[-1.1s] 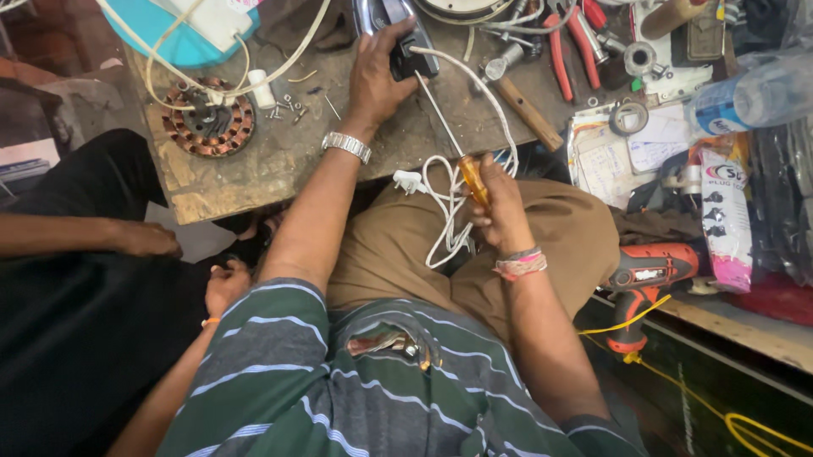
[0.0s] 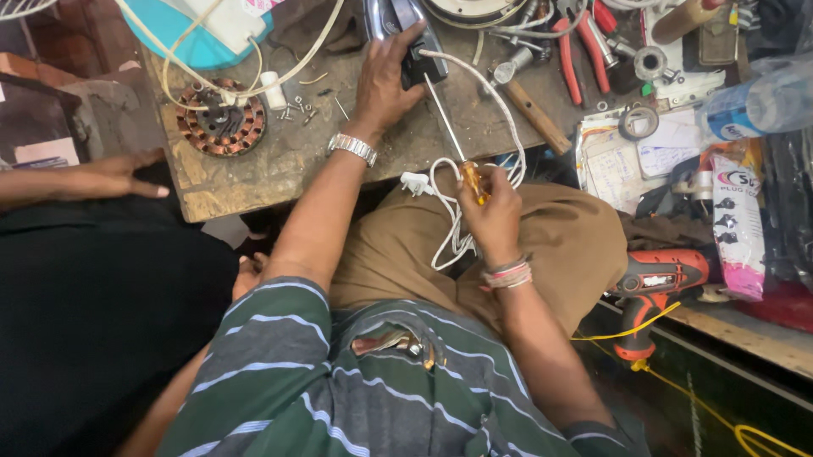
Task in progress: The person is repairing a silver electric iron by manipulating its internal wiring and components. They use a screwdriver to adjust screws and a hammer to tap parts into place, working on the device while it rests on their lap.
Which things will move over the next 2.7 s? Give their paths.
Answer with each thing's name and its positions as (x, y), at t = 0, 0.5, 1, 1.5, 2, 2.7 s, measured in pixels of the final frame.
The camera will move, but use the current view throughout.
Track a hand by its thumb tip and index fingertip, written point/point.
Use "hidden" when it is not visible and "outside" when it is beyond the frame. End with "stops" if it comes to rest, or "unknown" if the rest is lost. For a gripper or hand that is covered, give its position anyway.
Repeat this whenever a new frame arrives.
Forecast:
orange-handled screwdriver: (461, 156) (463, 158) (462, 162) (462, 155) (461, 157) (588, 39)
left hand: (427, 90)/(420, 23) (436, 91)/(425, 26) (429, 94)/(423, 31) (425, 90)/(418, 26) (426, 85)/(420, 26) (425, 58)/(416, 31)
right hand: (464, 181)/(479, 168) (467, 182)/(484, 173) (472, 179)/(480, 178) (474, 169)/(475, 169) (474, 174)/(469, 180) (576, 67)/(598, 44)

